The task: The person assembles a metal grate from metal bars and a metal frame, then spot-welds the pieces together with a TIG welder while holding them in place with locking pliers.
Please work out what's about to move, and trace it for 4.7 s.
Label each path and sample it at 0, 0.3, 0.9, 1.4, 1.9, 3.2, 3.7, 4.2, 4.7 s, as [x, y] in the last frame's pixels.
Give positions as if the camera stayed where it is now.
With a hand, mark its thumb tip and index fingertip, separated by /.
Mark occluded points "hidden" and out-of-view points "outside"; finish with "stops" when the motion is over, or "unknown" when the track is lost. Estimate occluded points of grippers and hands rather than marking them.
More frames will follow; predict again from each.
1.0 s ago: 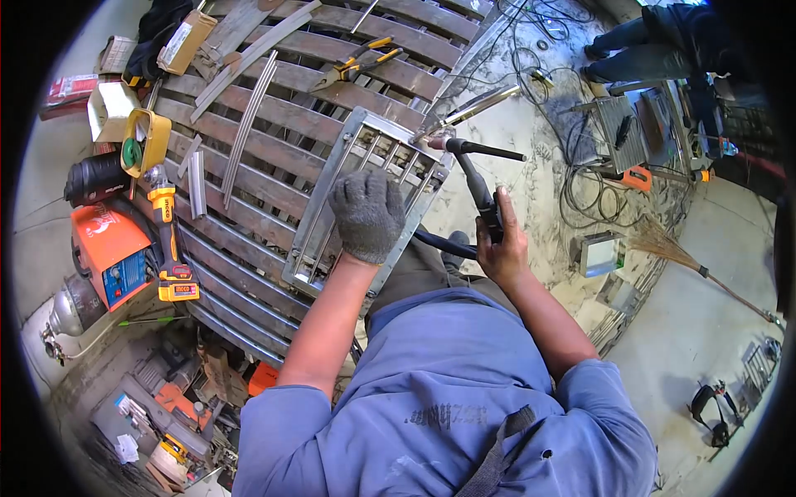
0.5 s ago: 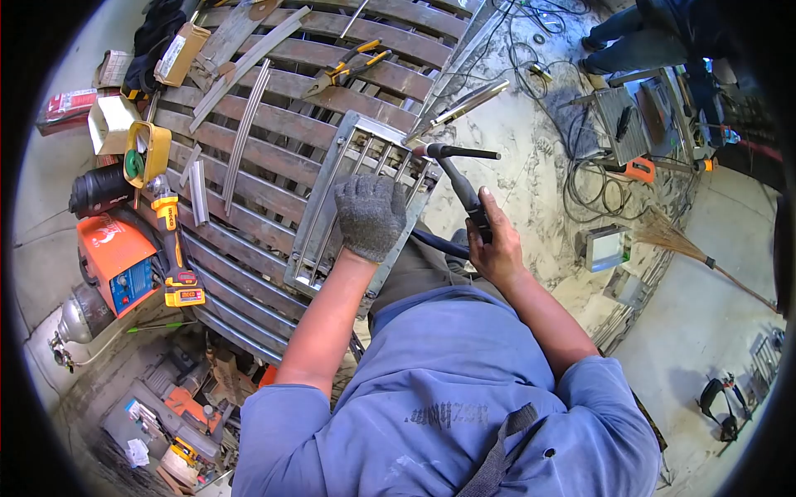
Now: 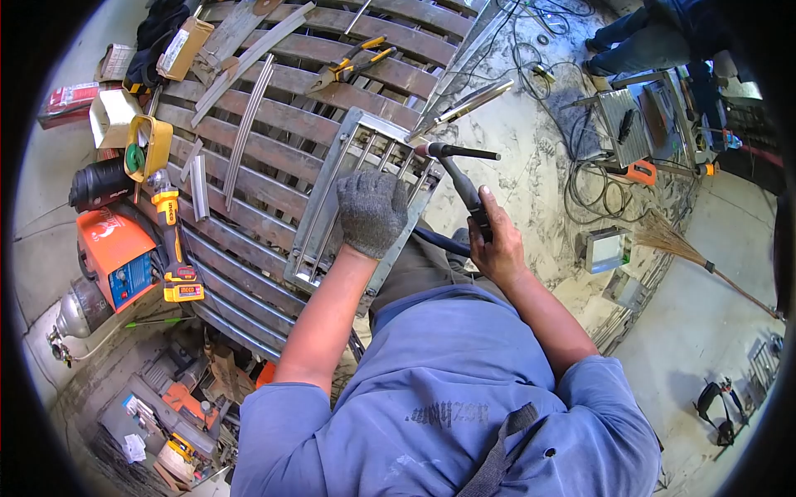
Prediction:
black TIG welding torch: [464, 188] [464, 189] [492, 195] [485, 198] [488, 200] [617, 162] [514, 49] [429, 91] [434, 111]
left hand: [399, 184]/[393, 185] [420, 192]/[413, 168] [412, 196]/[403, 193] [417, 200]/[408, 198] [472, 218]/[470, 191] [405, 217]/[387, 191] [416, 237]/[423, 246] [446, 215]/[438, 215] [396, 209]/[407, 210]
right hand: [475, 224]/[486, 186] [479, 225]/[479, 188] [493, 230]/[519, 197] [488, 233]/[508, 198] [488, 238]/[505, 201] [629, 210]/[671, 152] [580, 76]/outside [477, 80]/[415, 61] [469, 85]/[416, 88]

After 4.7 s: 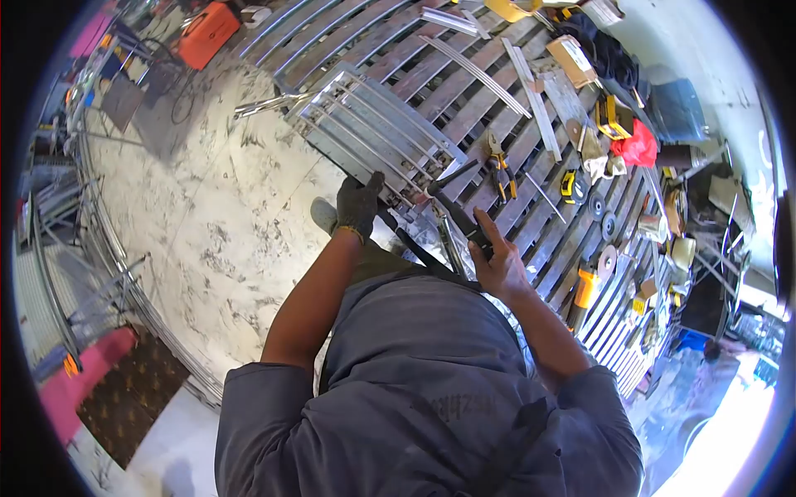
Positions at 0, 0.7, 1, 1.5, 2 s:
black TIG welding torch: [459, 217] [456, 216] [455, 218] [470, 214] [512, 219]
right hand: [474, 247]/[479, 209] [474, 247]/[474, 209] [469, 249]/[473, 208] [482, 240]/[499, 202] [527, 246]/[521, 215]

